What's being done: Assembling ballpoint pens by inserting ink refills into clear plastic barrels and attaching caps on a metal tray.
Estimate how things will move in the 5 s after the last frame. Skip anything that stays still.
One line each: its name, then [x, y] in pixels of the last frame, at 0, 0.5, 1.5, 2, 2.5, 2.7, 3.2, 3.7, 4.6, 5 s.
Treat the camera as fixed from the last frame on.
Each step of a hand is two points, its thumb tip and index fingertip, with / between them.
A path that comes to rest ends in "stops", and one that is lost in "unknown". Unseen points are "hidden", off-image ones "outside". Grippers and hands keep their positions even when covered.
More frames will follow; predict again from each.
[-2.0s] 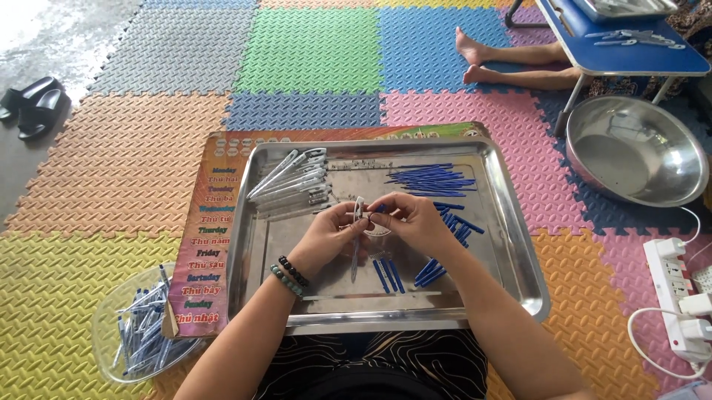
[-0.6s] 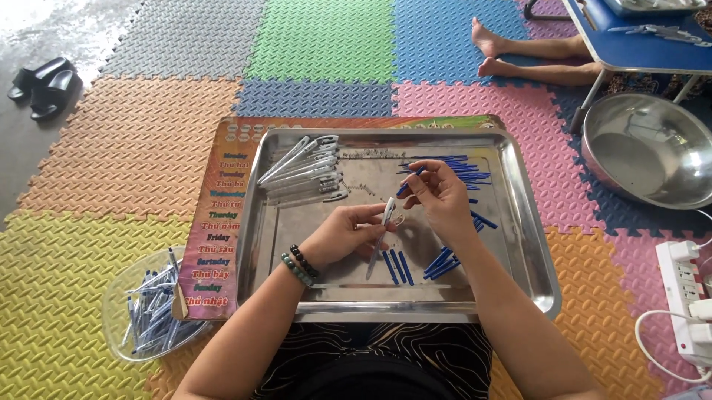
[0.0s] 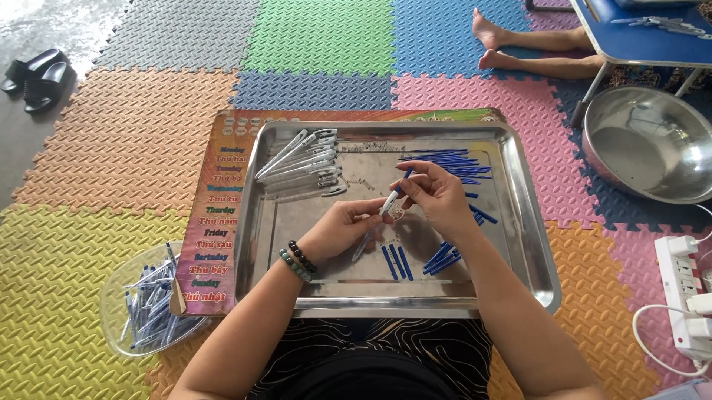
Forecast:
clear pen barrel: [375, 226] [372, 220] [371, 207] [371, 207] [218, 177] [141, 216] hidden hidden hidden hidden
clear pen barrel: [310, 196] [310, 196] [310, 196] [310, 196] [310, 196] [310, 196] [310, 196] [317, 184] [385, 219] [380, 213]
left hand: [379, 222]/[389, 201] [377, 217]/[386, 198] [367, 211]/[378, 198] [366, 210]/[375, 197] [223, 182]/[219, 156] [141, 230]/[138, 215] [284, 183]/[291, 175] [322, 198]/[324, 189] [383, 219]/[392, 196] [380, 219]/[390, 194]
right hand: [403, 181]/[399, 166] [410, 172]/[408, 165] [404, 185]/[397, 183] [400, 185]/[393, 182] [390, 199]/[393, 196] [394, 195]/[396, 194] [404, 187]/[399, 186] [403, 182]/[406, 180] [412, 178]/[413, 176] [405, 187]/[404, 180]

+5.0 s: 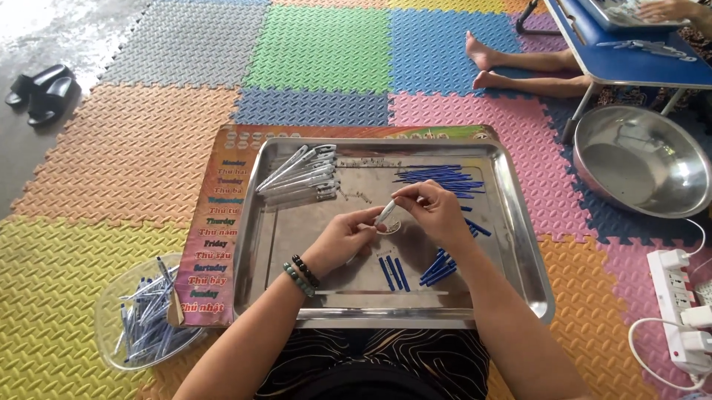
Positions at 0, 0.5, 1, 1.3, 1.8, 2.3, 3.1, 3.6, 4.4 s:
clear pen barrel: [372, 227] [357, 224] [363, 222] [365, 221] [367, 227] [374, 226] [362, 233] [363, 226] [366, 225]
blue ink refill: hidden [431, 195] [429, 183] [414, 191] [409, 195] [393, 206] [362, 233] [364, 225] [366, 225]
short blue pen cap: hidden hidden hidden hidden hidden [456, 209] [428, 210] [408, 195] [398, 203]
left hand: [373, 233]/[382, 209] [358, 223]/[365, 199] [362, 223]/[370, 204] [363, 225]/[372, 206] [367, 232]/[379, 212] [371, 233]/[381, 213] [360, 231]/[360, 182] [364, 227]/[367, 188] [366, 233]/[379, 212]
right hand: [396, 201]/[396, 195] [441, 199]/[439, 193] [431, 181]/[429, 179] [414, 186]/[410, 184] [402, 194]/[400, 191] [399, 198]/[387, 195] [430, 210]/[429, 208] [407, 187]/[409, 194] [396, 203]/[400, 195]

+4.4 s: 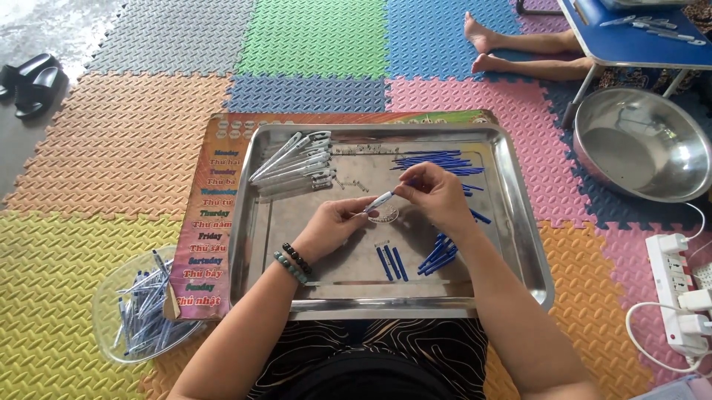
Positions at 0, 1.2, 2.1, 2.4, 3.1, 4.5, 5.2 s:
clear pen barrel: [365, 211] [365, 207] [300, 174] [162, 199] [120, 263] hidden hidden
clear pen barrel: hidden hidden hidden hidden [279, 158] [290, 152] [370, 227]
left hand: [365, 220]/[378, 199] [366, 214]/[375, 199] [309, 180]/[306, 158] [166, 212]/[160, 192] [124, 275]/[118, 268] [291, 165]/[289, 156] [373, 228]/[375, 190]
right hand: [396, 189]/[400, 180] [398, 184]/[390, 185] [386, 247]/[382, 243] [383, 240]/[382, 239] [390, 219]/[385, 211] [393, 207]/[390, 205] [403, 187]/[399, 186]

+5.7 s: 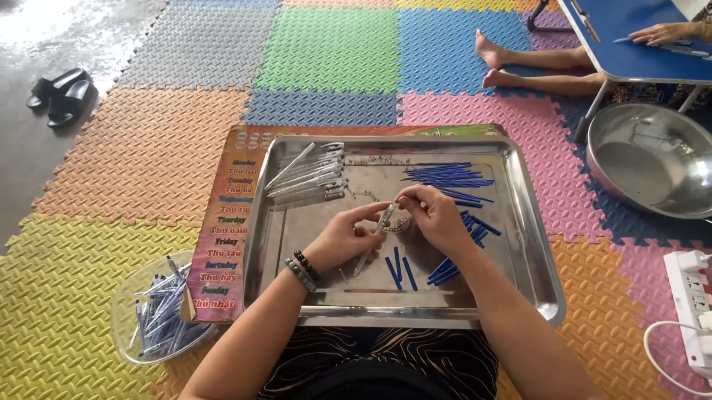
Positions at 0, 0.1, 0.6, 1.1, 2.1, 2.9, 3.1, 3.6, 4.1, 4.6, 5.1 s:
clear pen barrel: [374, 237] [374, 237] [369, 228] [362, 226] [367, 229] [369, 247] [374, 256] [376, 248] [376, 249] [361, 215] [373, 243]
blue ink refill: hidden hidden hidden hidden [457, 182] [427, 201] [422, 206] [427, 190] [405, 206] [363, 218] [375, 242]
short blue pen cap: [393, 273] [393, 273] [393, 273] [393, 273] [393, 273] [393, 273] [393, 273] [393, 273] [393, 273] [393, 273] [412, 203]
left hand: [379, 241]/[386, 203] [379, 241]/[387, 207] [371, 231]/[378, 196] [369, 213]/[370, 192] [370, 216]/[376, 200] [377, 236]/[388, 215] [382, 246]/[396, 222] [382, 235]/[394, 208] [383, 237]/[394, 212] [359, 199]/[359, 169] [378, 229]/[384, 211]
right hand: [403, 198]/[397, 198] [404, 198]/[397, 197] [406, 191]/[395, 190] [450, 196]/[447, 193] [438, 176]/[442, 179] [431, 188]/[432, 189] [422, 193]/[436, 178] [444, 164]/[452, 155] [416, 179]/[421, 168] [391, 254]/[396, 250] [417, 187]/[419, 175]

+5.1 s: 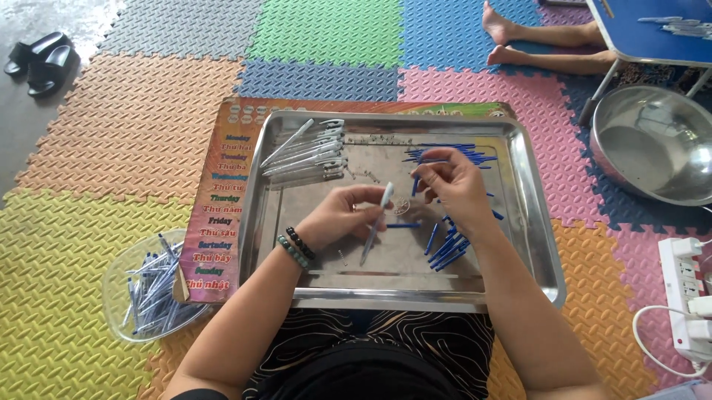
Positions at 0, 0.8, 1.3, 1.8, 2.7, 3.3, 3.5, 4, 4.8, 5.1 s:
clear pen barrel: [376, 223] [380, 224] [376, 222] [375, 221] [371, 213] [375, 205] [375, 204] [373, 209] [158, 200] hidden
short blue pen cap: [416, 183] [404, 183] [405, 180] [406, 181] [404, 185] [398, 191] hidden hidden hidden hidden
left hand: [380, 210]/[387, 191] [386, 217]/[392, 197] [384, 212]/[392, 194] [380, 210]/[390, 192] [377, 207]/[386, 190] [373, 205]/[383, 192] [373, 206]/[382, 193] [374, 208]/[386, 196] [167, 202]/[154, 184] [138, 242]/[121, 224]
right hand: [422, 166]/[424, 155] [409, 172]/[413, 163] [415, 169]/[411, 163] [416, 167]/[415, 165] [407, 176]/[410, 178] [402, 186]/[396, 185] [402, 186]/[398, 191] [403, 182]/[402, 203] [401, 184]/[402, 189] [405, 182]/[407, 175]

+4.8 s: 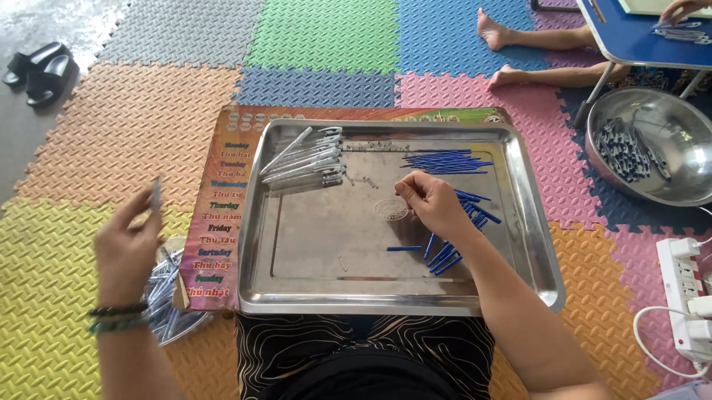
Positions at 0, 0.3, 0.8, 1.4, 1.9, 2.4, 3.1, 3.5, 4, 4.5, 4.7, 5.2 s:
clear pen barrel: [307, 187] [307, 187] [309, 183] [326, 183] [374, 205] [374, 208] [367, 205] [370, 208] [372, 212] [370, 218] [368, 202] [371, 200]
blue ink refill: hidden hidden hidden [445, 188] hidden hidden [434, 188] [426, 178] [405, 184] [384, 205] [378, 186] [370, 202]
short blue pen cap: [404, 248] [404, 248] [404, 248] [404, 248] [404, 248] [404, 248] [404, 248] [404, 248] [404, 248] [404, 248] [404, 248] [412, 197]
left hand: [164, 209]/[151, 192] [134, 249]/[118, 231] [307, 197]/[306, 189] [326, 186]/[330, 172] [379, 206]/[381, 185] [376, 214]/[383, 193] [370, 211]/[374, 186] [371, 216]/[380, 192] [374, 220]/[383, 196] [375, 222]/[385, 200] [370, 209]/[376, 184] [372, 202]/[372, 174]
right hand: [397, 189]/[398, 194] [401, 187]/[402, 180] [389, 190]/[381, 185] [343, 270]/[340, 267] [416, 164]/[413, 160] [404, 179]/[400, 175] [440, 189]/[440, 185] [413, 174]/[412, 168] [401, 180]/[402, 172] [394, 192]/[380, 177] [405, 177]/[412, 137] [406, 193]/[404, 183]

